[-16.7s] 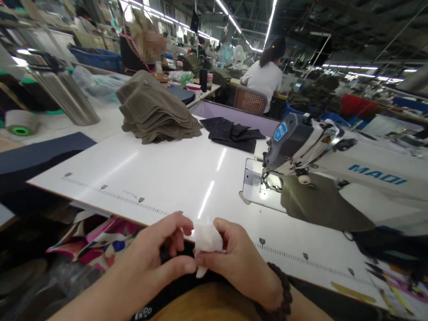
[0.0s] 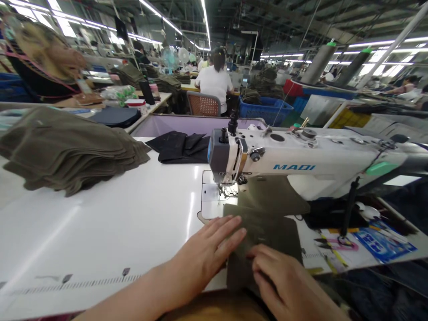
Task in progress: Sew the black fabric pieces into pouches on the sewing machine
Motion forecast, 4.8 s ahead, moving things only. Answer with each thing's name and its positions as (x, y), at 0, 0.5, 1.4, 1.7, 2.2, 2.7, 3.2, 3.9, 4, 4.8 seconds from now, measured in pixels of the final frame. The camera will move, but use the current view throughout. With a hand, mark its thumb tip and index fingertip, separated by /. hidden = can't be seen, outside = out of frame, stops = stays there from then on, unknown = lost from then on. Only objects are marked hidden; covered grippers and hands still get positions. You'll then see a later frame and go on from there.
black pouch fabric with olive reverse: (263, 247) (199, 238) (198, 230) (193, 229) (194, 228) (194, 228) (195, 228) (198, 234) (200, 234) (195, 232)
left hand: (223, 254)/(242, 238) (146, 259)/(174, 249) (153, 237)/(169, 225) (153, 230)/(165, 223) (162, 233)/(166, 222) (162, 233)/(164, 224) (163, 231)/(166, 223) (159, 236)/(167, 224) (159, 237)/(167, 224) (160, 226)/(169, 225)
right hand: (264, 273)/(253, 281) (275, 216)/(267, 202) (231, 233)/(227, 225) (229, 225)/(224, 221) (229, 225)/(223, 221) (229, 224)/(223, 220) (228, 223)/(223, 218) (228, 228)/(226, 220) (229, 228)/(226, 220) (223, 221)/(224, 219)

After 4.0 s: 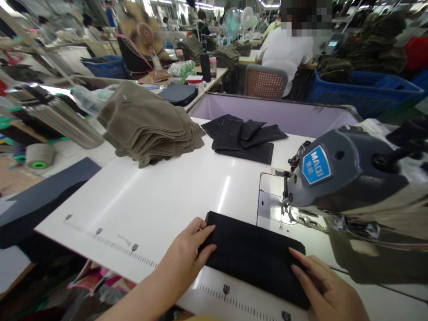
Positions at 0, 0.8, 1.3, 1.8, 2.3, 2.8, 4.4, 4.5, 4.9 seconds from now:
black pouch fabric with olive reverse: (255, 257) (251, 254) (248, 246) (249, 248) (255, 240) (272, 207) (270, 197) (269, 194) (267, 184)
left hand: (211, 242)/(218, 228) (212, 230)/(219, 229) (254, 252)/(249, 235) (244, 250)/(245, 220) (261, 250)/(258, 229) (280, 223)/(280, 213) (277, 230)/(277, 230) (277, 225)/(277, 227) (279, 216)/(280, 213)
right hand: (295, 266)/(288, 250) (293, 260)/(287, 249) (264, 264)/(259, 242) (259, 266)/(256, 238) (273, 265)/(269, 239) (293, 248)/(288, 233) (293, 243)/(287, 234) (292, 239)/(287, 229) (289, 231)/(286, 220)

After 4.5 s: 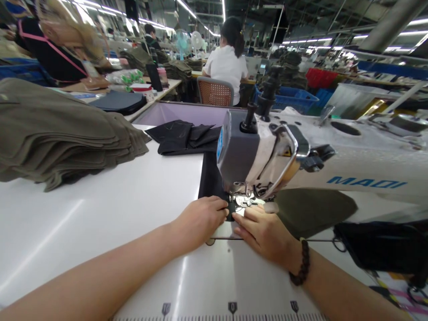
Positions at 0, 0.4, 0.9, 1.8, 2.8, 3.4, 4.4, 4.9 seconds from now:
black pouch fabric with olive reverse: (214, 189) (212, 179) (212, 176) (186, 219) (189, 189) (174, 184) (216, 197) (216, 196)
left hand: (224, 217)/(226, 219) (226, 208)/(227, 205) (225, 206)/(228, 202) (230, 249)/(235, 235) (221, 208)/(229, 201) (172, 178)/(183, 148) (222, 220)/(228, 209) (222, 216)/(228, 206)
right hand: (236, 227)/(232, 218) (236, 220)/(232, 210) (236, 219)/(233, 211) (236, 240)/(237, 240) (238, 223)/(234, 212) (239, 222)/(235, 215) (236, 228)/(232, 222) (236, 226)/(232, 220)

